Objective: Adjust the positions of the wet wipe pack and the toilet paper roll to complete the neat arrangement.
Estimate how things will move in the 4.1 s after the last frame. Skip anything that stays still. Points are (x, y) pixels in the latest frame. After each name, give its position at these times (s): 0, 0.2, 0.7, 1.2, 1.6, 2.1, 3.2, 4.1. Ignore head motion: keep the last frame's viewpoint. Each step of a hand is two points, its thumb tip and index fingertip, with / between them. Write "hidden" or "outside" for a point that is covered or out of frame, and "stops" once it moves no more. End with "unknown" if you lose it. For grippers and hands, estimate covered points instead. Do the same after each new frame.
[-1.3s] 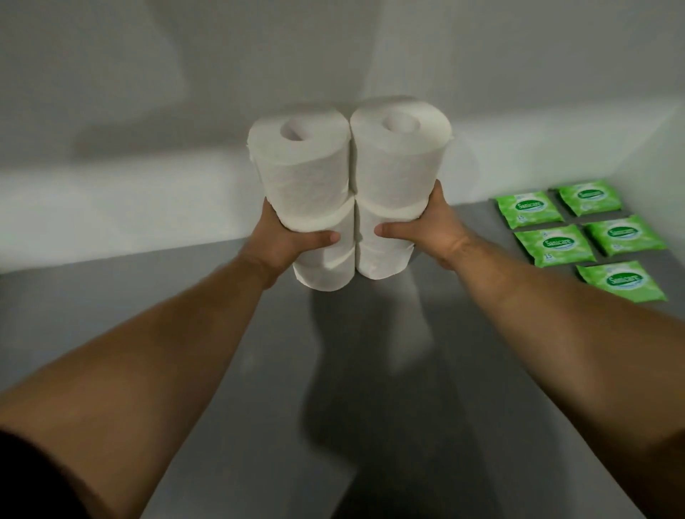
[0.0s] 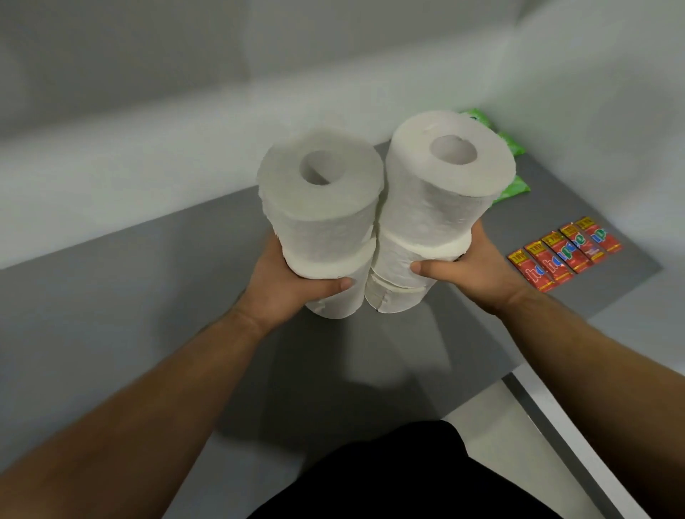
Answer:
stack of white toilet paper rolls: (324, 225) (326, 223) (324, 219) (321, 219) (324, 221) (329, 223) (325, 228) (289, 164)
stack of white toilet paper rolls: (431, 212) (423, 218) (423, 219) (421, 220) (432, 222) (429, 227) (425, 228) (368, 147)
left hand: (349, 281)/(318, 222) (345, 278)/(314, 219) (345, 298)/(307, 234) (334, 252)/(257, 159) (345, 235)/(280, 169) (363, 251)/(288, 176) (353, 291)/(310, 221) (329, 223)/(274, 187)
right hand: (410, 268)/(438, 203) (410, 275)/(429, 210) (390, 288)/(428, 223) (420, 239)/(460, 150) (418, 234)/(472, 164) (401, 255)/(467, 179) (397, 289)/(437, 218) (370, 209)/(384, 175)

